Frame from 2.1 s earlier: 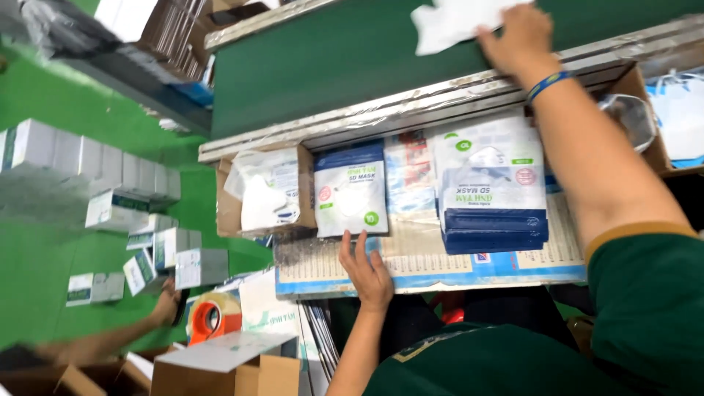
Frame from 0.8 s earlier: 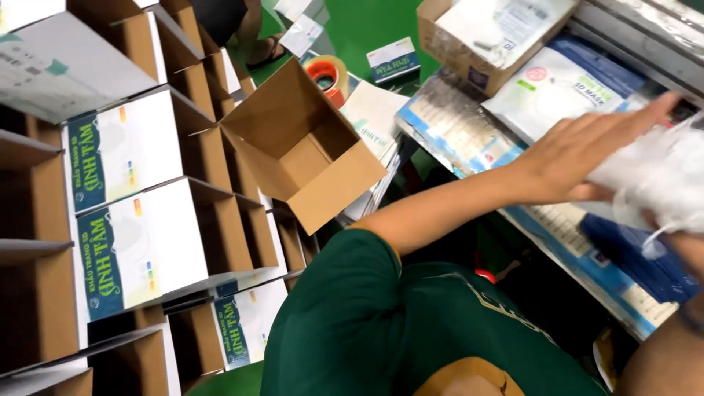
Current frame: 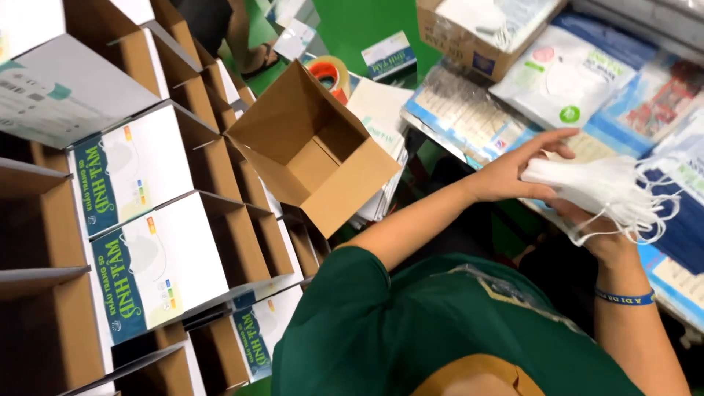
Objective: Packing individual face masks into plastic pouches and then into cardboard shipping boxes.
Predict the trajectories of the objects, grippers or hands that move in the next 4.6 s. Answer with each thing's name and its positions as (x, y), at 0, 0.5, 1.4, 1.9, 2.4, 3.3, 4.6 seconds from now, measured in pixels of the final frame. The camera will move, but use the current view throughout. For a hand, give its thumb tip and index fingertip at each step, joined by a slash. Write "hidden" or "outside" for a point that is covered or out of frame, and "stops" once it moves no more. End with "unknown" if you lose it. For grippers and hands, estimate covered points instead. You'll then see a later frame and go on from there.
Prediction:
stack of white face masks: (594, 189) (567, 231) (600, 281) (593, 263) (602, 269) (605, 263) hidden
white and blue mask pouch: (682, 192) (682, 192) (688, 195) (647, 182) (653, 179) (677, 183) (638, 249)
left hand: (555, 199)/(573, 147) (571, 214)/(556, 192) (613, 275)/(626, 254) (604, 260)/(616, 239) (615, 266)/(628, 244) (623, 258)/(641, 239) (602, 266)/(621, 257)
right hand: (550, 205)/(558, 183) (702, 264)/outside (677, 234)/(685, 240) unknown

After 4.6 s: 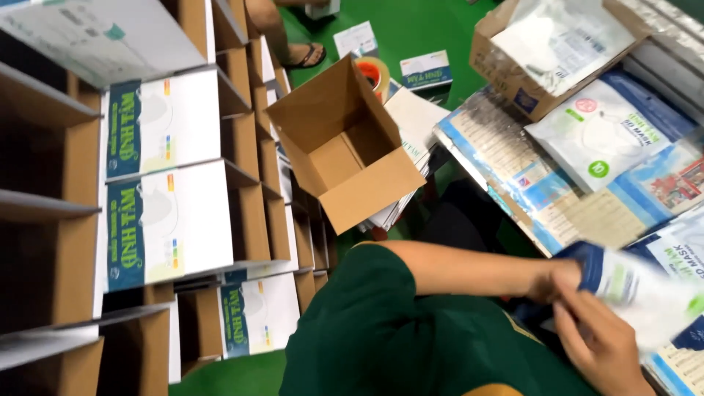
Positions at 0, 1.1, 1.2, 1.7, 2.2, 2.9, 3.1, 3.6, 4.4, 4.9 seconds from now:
white and blue mask pouch: (632, 291) (607, 325) (577, 310) (599, 242) (610, 143) (626, 117) (645, 121) stops
left hand: (594, 301)/(614, 297) (627, 313)/(623, 299) (622, 305)/(613, 292) (566, 248)/(560, 198) (605, 152)/(623, 121) (593, 143)/(648, 123) (589, 176)/(612, 152) (571, 193)/(570, 184) outside outside
right hand: (582, 300)/(594, 280) (646, 324)/(648, 315) (627, 318)/(633, 305) (607, 264)/(635, 237) (599, 164)/(654, 149) (614, 218)/(653, 193) (659, 286)/(700, 272) outside outside outside

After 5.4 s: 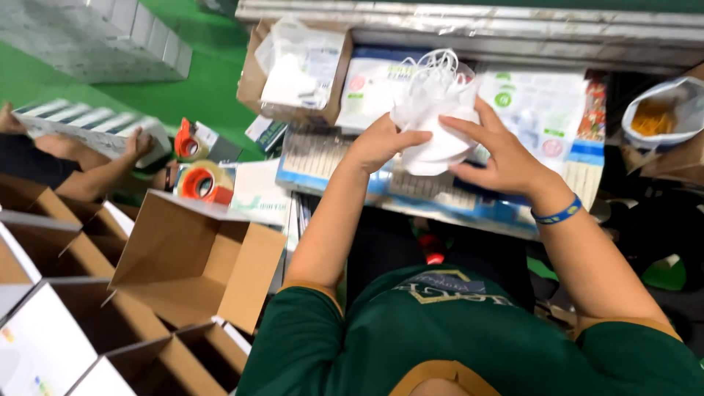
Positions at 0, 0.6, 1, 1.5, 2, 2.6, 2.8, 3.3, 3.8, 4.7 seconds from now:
stack of white face masks: (436, 121) (402, 166) (397, 191) (408, 177) (397, 208) (491, 250) (489, 250) (483, 197) (451, 183) hidden
white and blue mask pouch: (533, 126) (533, 126) (533, 126) (533, 126) (533, 126) (519, 138) (520, 136) (522, 135) (525, 167) (484, 252)
left hand: (421, 130)/(430, 115) (388, 179)/(386, 153) (398, 191)/(389, 153) (396, 182)/(391, 156) (381, 208)/(385, 197) (488, 245)/(491, 231) (486, 246)/(492, 232) (469, 188)/(486, 171) (459, 186)/(464, 178) (465, 234)/(465, 208)
right hand: (459, 159)/(452, 109) (410, 180)/(412, 153) (398, 193)/(399, 167) (408, 184)/(406, 165) (520, 184)/(516, 172) (529, 163)/(535, 163) (525, 167)/(529, 156) (522, 174)/(513, 164) (464, 208)/(470, 171) (482, 242)/(483, 234)

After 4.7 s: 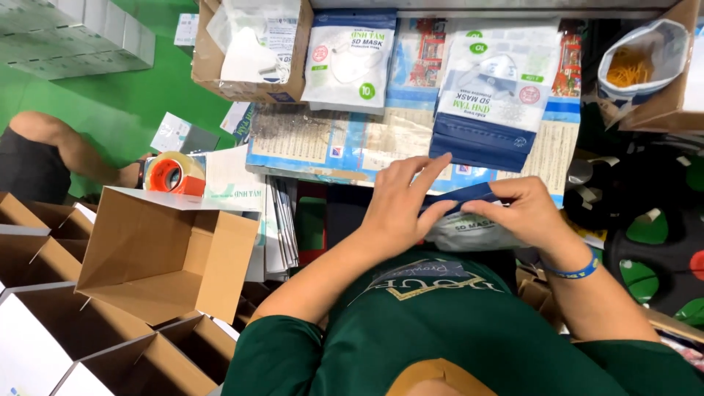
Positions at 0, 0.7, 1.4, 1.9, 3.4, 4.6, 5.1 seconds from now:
stack of white face masks: hidden hidden outside (481, 67) (397, 187) (483, 173) (443, 133)
white and blue mask pouch: (471, 220) (358, 38) (359, 52) stops
white and blue mask pouch: (487, 110) (487, 110) (487, 110) (487, 110) (487, 110) (516, 89) (532, 101)
left hand: (449, 203)/(447, 177) (382, 29)/outside outside (458, 82)/(456, 50) (392, 178)/(381, 169) (473, 162)/(490, 143) (453, 131)/(457, 115)
right hand: (469, 211)/(469, 202) (394, 3)/outside outside (539, 89)/(502, 61) (511, 136)/(511, 125) (522, 109)/(509, 105) (465, 143)/(473, 98)

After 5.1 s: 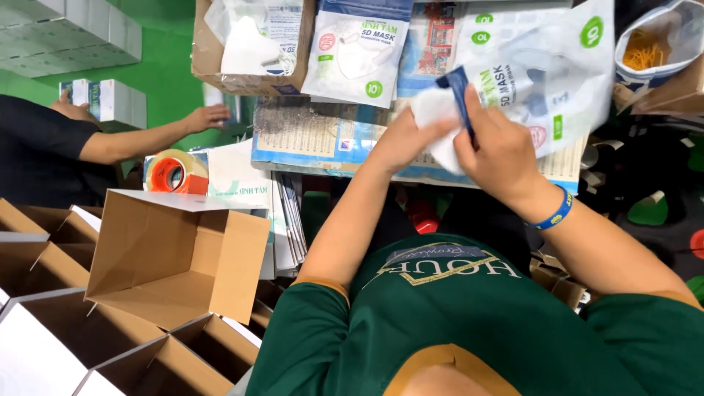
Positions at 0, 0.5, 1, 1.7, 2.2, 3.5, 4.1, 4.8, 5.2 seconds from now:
white and blue mask pouch: (528, 88) (478, 175) (480, 215) (397, 131) (345, 45) hidden hidden hidden hidden
bunch of filled mask pouches: hidden hidden hidden hidden hidden (303, 176) (153, 260) (184, 243) (172, 245)
left hand: (450, 121)/(454, 105) (452, 192)/(468, 186) (456, 203)/(456, 176) (366, 90)/(351, 84) (358, 72)/(335, 39) (241, 209)/(242, 161) (134, 267)/(134, 250) (170, 260)/(147, 235) (187, 263)/(169, 269)
right hand: (463, 132)/(469, 87) (439, 221)/(425, 178) (477, 200)/(478, 193) (420, 79)/(424, 86) (352, 32)/(360, 34) (360, 221)/(325, 147) (416, 180)/(402, 170) (416, 187)/(406, 182) (423, 192)/(410, 185)

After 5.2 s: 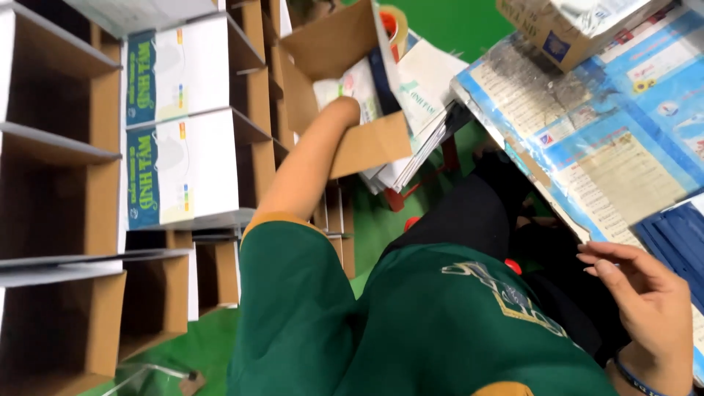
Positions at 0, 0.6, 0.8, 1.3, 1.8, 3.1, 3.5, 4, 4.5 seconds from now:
stack of white face masks: hidden hidden hidden outside outside (631, 200) (627, 174) (627, 202) outside
bunch of filled mask pouches: (357, 90) (385, 108) stops
left hand: (354, 113)/(338, 103) (621, 162)/(611, 156) (626, 150)/(613, 148) (694, 139)/(689, 135) outside (605, 195)/(642, 163) (604, 181)/(614, 155) (612, 206)/(648, 166) (628, 204)/(681, 154)
right hand: (601, 265)/(594, 247) (634, 329)/(631, 310) outside outside outside (621, 211)/(692, 177) (602, 209)/(647, 182) (608, 203)/(644, 178) (638, 223)/(683, 188)

